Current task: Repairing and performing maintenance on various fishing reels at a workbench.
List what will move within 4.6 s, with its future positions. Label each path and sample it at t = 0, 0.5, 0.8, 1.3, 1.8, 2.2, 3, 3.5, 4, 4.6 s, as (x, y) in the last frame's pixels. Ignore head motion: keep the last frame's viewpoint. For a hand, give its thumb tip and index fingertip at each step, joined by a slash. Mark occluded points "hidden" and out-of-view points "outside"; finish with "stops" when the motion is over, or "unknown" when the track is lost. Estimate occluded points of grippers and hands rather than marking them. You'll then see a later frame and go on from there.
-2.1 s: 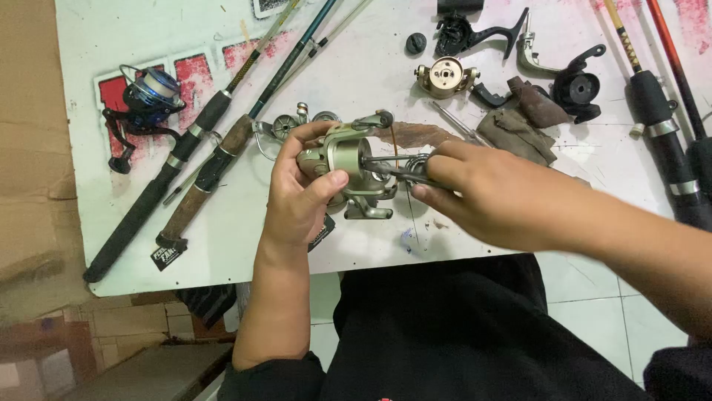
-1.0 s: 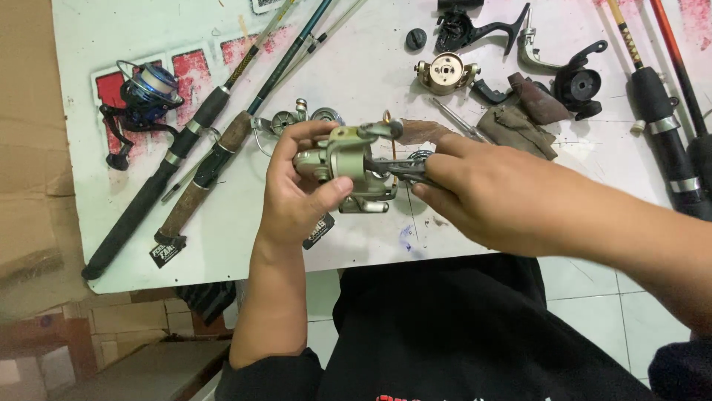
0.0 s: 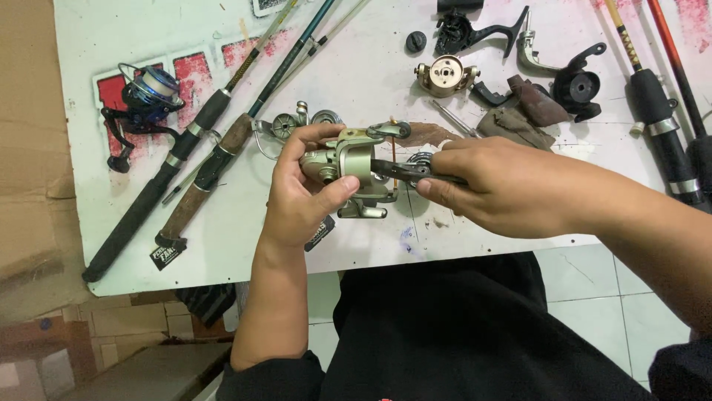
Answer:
silver spinning reel with gold bail wire: (350, 165) (345, 160) (346, 162) (352, 163) (347, 163) (332, 154) (369, 180) (356, 186) (331, 151) (342, 158)
metal pliers: (416, 173) (407, 162) (414, 174) (417, 172) (409, 170) (444, 173) (436, 131) stops
left hand: (350, 185)/(339, 130) (333, 168)/(328, 122) (342, 180)/(334, 127) (350, 181)/(340, 127) (345, 180)/(337, 127) (333, 171)/(313, 120) (368, 213)/(351, 152) (347, 209)/(340, 147) (325, 168)/(305, 122) (324, 175)/(325, 127)
right hand: (423, 188)/(456, 205) (424, 184)/(442, 174) (423, 191)/(452, 205) (422, 188)/(452, 204) (422, 193)/(442, 196) (459, 194)/(490, 196) (462, 166)/(441, 128) (432, 161)/(399, 130) (448, 175)/(435, 139) (437, 121)/(438, 79)

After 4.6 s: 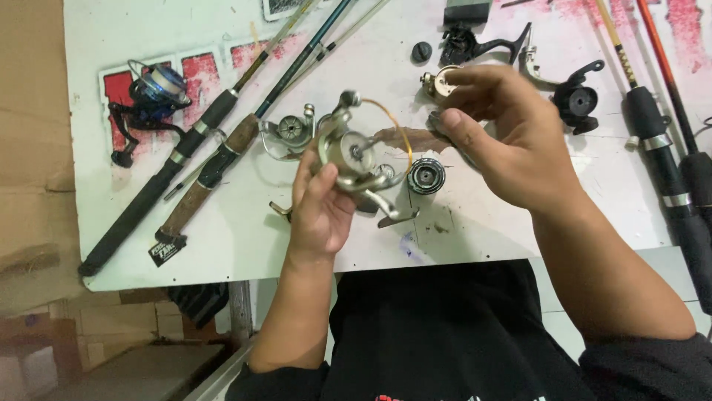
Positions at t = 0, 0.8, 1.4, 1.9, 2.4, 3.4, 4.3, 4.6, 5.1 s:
silver spinning reel with gold bail wire: (350, 156) (370, 149) (370, 156) (371, 151) (381, 159) (377, 156) (364, 142) (349, 134) (367, 141)
left hand: (333, 171)/(334, 127) (353, 167)/(348, 141) (336, 180)/(344, 150) (337, 174)/(352, 145) (355, 172)/(360, 147) (339, 156)/(359, 155) (336, 151)/(356, 140) (331, 154)/(345, 142) (344, 154)/(359, 146)
right hand: (445, 121)/(447, 83) (436, 155)/(420, 119) (464, 97)/(471, 58) (413, 188)/(427, 125) (420, 181)/(423, 146) (425, 144)/(409, 73) (420, 147)/(415, 98) (474, 147)/(449, 149) (425, 149)/(420, 98)

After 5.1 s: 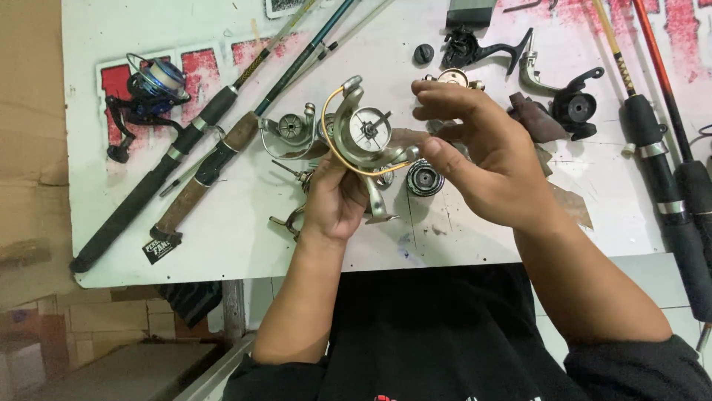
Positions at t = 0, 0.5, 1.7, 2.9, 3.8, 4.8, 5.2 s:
silver spinning reel with gold bail wire: (365, 139) (366, 139) (318, 167) (351, 168) (342, 181) (335, 180) (334, 179)
screwdriver with silver shaft: hidden hidden hidden (483, 159) (442, 193) stops
left hand: (342, 151)/(358, 143) (339, 152)/(353, 138) (281, 171)/(315, 147) (325, 173)/(351, 154) (328, 175)/(335, 150) (310, 171)/(327, 150) (316, 170)/(326, 151)
right hand: (425, 150)/(422, 98) (458, 150)/(468, 111) (556, 130)/(563, 116) (503, 170)/(490, 157) (448, 206)/(442, 194) (450, 195)/(435, 208) (440, 202)/(438, 201)

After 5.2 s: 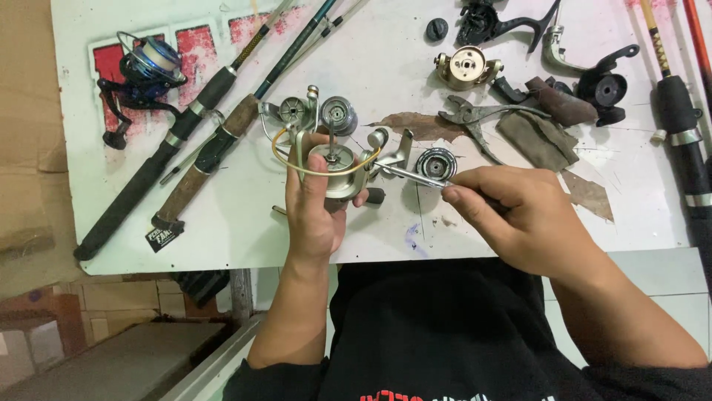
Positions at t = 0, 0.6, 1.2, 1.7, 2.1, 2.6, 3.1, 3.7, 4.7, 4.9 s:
silver spinning reel with gold bail wire: (336, 169) (338, 169) (333, 170) (335, 170) (333, 170) (337, 170) (345, 170) (350, 171) (357, 171) (363, 170)
screwdriver with silver shaft: (446, 186) (449, 186) (457, 193) (445, 191) (443, 191) (444, 184) (439, 177) (433, 172) (452, 162) (450, 172)
left hand: (316, 160)/(328, 139) (316, 159)/(328, 139) (297, 154)/(331, 137) (302, 157)/(330, 133) (308, 162)/(324, 137) (320, 164)/(325, 139) (332, 166)/(336, 142) (337, 164)/(342, 141) (321, 152)/(353, 136) (318, 158)/(355, 128)
right hand: (450, 196)/(447, 193) (448, 188)/(456, 182) (457, 206)/(452, 196) (453, 188)/(441, 206) (452, 191)/(441, 211) (449, 183)/(455, 208) (441, 180)/(453, 183) (440, 171)/(448, 168) (436, 172)/(444, 155) (419, 181)/(425, 158)

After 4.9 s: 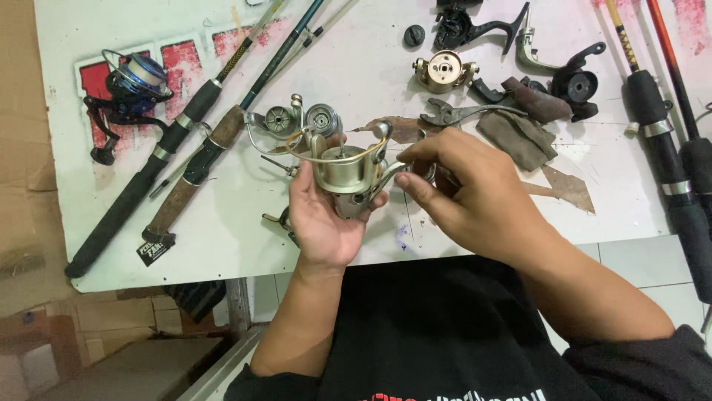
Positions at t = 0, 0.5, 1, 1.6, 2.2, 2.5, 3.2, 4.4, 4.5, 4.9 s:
silver spinning reel with gold bail wire: (348, 175) (353, 153) (337, 158) (325, 168) (351, 180) (363, 184) (347, 183) (302, 179) stops
screwdriver with silver shaft: (432, 173) (452, 170) (458, 158) (429, 200) (445, 164) (426, 169) (437, 166) (412, 205) stops
left hand: (304, 166)/(339, 134) (361, 181)/(342, 135) (307, 162)/(312, 116) (338, 185)/(314, 126) (383, 212)/(335, 134) (396, 212)/(342, 122) (370, 204)/(327, 135) (334, 192)/(261, 137) (332, 188)/(257, 133) (336, 186)/(255, 137)
right hand: (402, 183)/(407, 161) (441, 170)/(433, 107) (459, 168)/(455, 130) (428, 220)/(415, 186) (420, 193)/(415, 156) (410, 197)/(410, 170) (420, 194)/(416, 164) (414, 224)/(405, 196) stops

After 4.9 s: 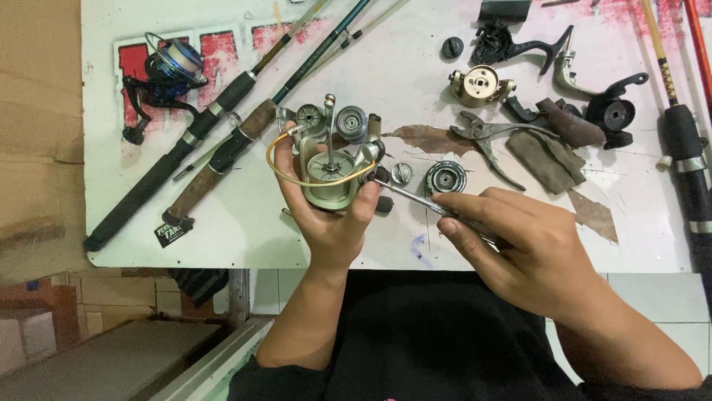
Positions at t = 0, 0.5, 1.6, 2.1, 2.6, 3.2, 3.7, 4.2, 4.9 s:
silver spinning reel with gold bail wire: (333, 176) (333, 176) (341, 179) (344, 182) (348, 181) (352, 182) (352, 182) (353, 180) (377, 166)
screwdriver with silver shaft: (444, 212) (447, 206) (461, 208) (465, 209) (465, 202) (467, 210) (468, 210) (466, 207) (474, 169)
left hand: (366, 186)/(290, 130) (373, 184)/(290, 128) (382, 191)/(298, 132) (388, 193)/(300, 135) (391, 191)/(303, 139) (394, 191)/(307, 138) (393, 194)/(308, 140) (397, 188)/(311, 135) (382, 181)/(339, 117)
right hand: (444, 229)/(438, 203) (443, 222)/(445, 191) (461, 218)/(479, 207) (458, 219)/(478, 208) (464, 213)/(476, 202) (450, 231)/(476, 201) (456, 221)/(487, 198) (457, 218)/(471, 207) (457, 196)/(461, 160)

